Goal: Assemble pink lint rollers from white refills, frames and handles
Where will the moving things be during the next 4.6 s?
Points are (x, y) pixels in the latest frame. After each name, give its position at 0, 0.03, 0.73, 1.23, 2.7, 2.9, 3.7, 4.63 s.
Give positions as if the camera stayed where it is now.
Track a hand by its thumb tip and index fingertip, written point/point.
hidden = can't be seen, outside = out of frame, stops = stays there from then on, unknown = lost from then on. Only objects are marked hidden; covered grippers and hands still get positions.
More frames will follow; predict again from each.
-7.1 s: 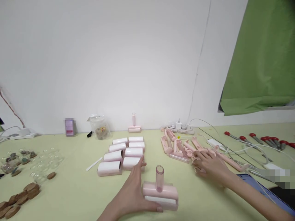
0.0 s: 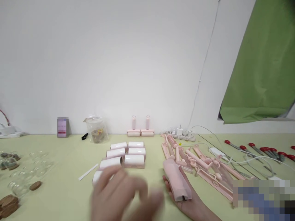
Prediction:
white refill roll: (177, 181) (176, 181) (167, 183) (165, 182) hidden (166, 201) (155, 179) (158, 183)
translucent pink roller cover: (177, 179) (177, 179) (167, 182) (163, 178) (164, 183) stops
round pink end cap: hidden hidden hidden hidden (150, 176) (158, 182) (149, 178) (158, 206)
left hand: (154, 187)/(154, 166) (154, 187)/(154, 166) (172, 166)/(162, 162) (167, 162)/(161, 161) (151, 171)/(150, 170) (157, 179)/(161, 178) (148, 186)/(152, 174) (150, 165)/(148, 158)
right hand: (175, 167)/(166, 171) (175, 167)/(166, 171) (167, 169)/(160, 171) (165, 167)/(155, 170) unknown

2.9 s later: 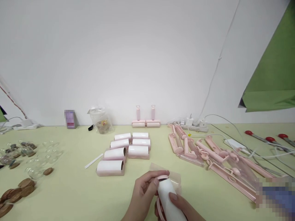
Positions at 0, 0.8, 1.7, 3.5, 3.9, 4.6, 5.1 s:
white refill roll: (171, 200) (159, 176) (163, 180) (153, 179) (157, 186) (165, 198) (172, 166)
translucent pink roller cover: (169, 176) (169, 176) (169, 176) (169, 176) (169, 176) (169, 176) (164, 188)
round pink end cap: (162, 178) (151, 175) (162, 205) hidden hidden hidden (172, 147)
pink roller frame: hidden hidden hidden (164, 183) (172, 189) (184, 199) (182, 165)
left hand: (161, 176)/(166, 173) (150, 182)/(154, 172) (153, 159)/(152, 151) (169, 184)/(149, 152) unknown
right hand: (168, 191)/(158, 195) (178, 170)/(163, 164) (168, 214)/(163, 153) (167, 159)/(161, 158) unknown

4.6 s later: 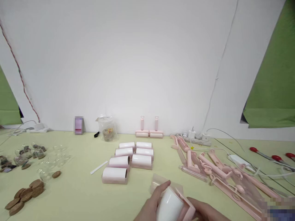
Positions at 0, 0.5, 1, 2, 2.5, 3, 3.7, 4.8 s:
white refill roll: (169, 206) (175, 174) (169, 194) (169, 201) (170, 205) (174, 218) (171, 214) (169, 214)
translucent pink roller cover: (164, 185) (167, 195) (170, 204) (169, 207) (172, 209) outside (171, 220) (169, 219)
pink roller frame: (187, 207) (184, 173) (167, 183) (169, 193) (169, 197) (174, 211) (171, 203) (169, 204)
translucent pink handle tube: hidden hidden hidden (176, 182) (171, 187) (170, 185) stops
left hand: outside/(171, 185) (163, 204)/(153, 165) (161, 208)/(157, 184) (163, 210)/(157, 186) (166, 212)/(156, 192) outside/(166, 202) (173, 195)/(158, 158) (188, 187)/(176, 189)

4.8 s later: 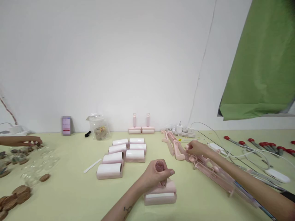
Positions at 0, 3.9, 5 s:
white refill roll: (160, 196) (135, 135) (135, 135)
translucent pink roller cover: (160, 201) (135, 137) (135, 137)
pink roller frame: (160, 188) (135, 132) (135, 132)
translucent pink handle tube: (161, 173) (134, 124) (134, 124)
pink handle loop cap: (187, 147) (134, 116) (134, 116)
white refill roll: (137, 141) (137, 141) (161, 165)
left hand: (175, 171)/(166, 174) (70, 153)/(87, 154) (164, 149)/(155, 149)
right hand: (186, 148)/(186, 148) (136, 136)/(135, 134) (164, 158)/(156, 159)

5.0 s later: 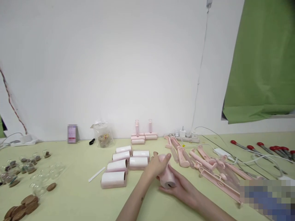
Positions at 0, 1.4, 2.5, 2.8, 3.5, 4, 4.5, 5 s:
white refill roll: (166, 172) (182, 200) (168, 201) (161, 190) (175, 201) (152, 188) (148, 178) (150, 178)
translucent pink roller cover: (165, 172) hidden (158, 182) stops
round pink end cap: hidden (165, 186) (153, 180) (151, 184) (176, 212) (150, 208) hidden hidden
pink roller frame: hidden (168, 140) (168, 140) (168, 140) (168, 140) (167, 140) (160, 136) (155, 174)
left hand: (168, 156)/(159, 155) (158, 185)/(157, 171) (155, 187)/(158, 172) (154, 192)/(156, 175) (163, 198)/(154, 171) (145, 168)/(144, 164) (139, 162)/(137, 159) (144, 163)/(140, 159)
right hand: (168, 165)/(160, 167) (173, 177)/(166, 185) (170, 178)/(161, 190) (177, 175)/(166, 172) (172, 214)/(171, 165) (162, 139)/(163, 136) (159, 137)/(159, 137) (153, 169)/(153, 169)

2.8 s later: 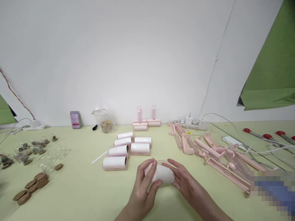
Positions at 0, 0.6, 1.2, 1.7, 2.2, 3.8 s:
white refill roll: (161, 174) (175, 185) (153, 172) (149, 163) (151, 163) (167, 191)
round pink end cap: (151, 173) (177, 200) (149, 194) hidden hidden hidden
pink roller frame: (173, 128) (173, 128) (171, 127) (163, 123) (155, 163) (179, 191)
left hand: (154, 180)/(156, 164) (163, 187)/(155, 159) (146, 155)/(144, 151) (138, 150)/(138, 146) (144, 151)/(141, 146) (176, 220)/(156, 160)
right hand: (180, 165)/(168, 160) (172, 202)/(174, 154) (165, 126)/(166, 123) (162, 124)/(162, 124) (154, 157)/(154, 157) (177, 197)/(167, 188)

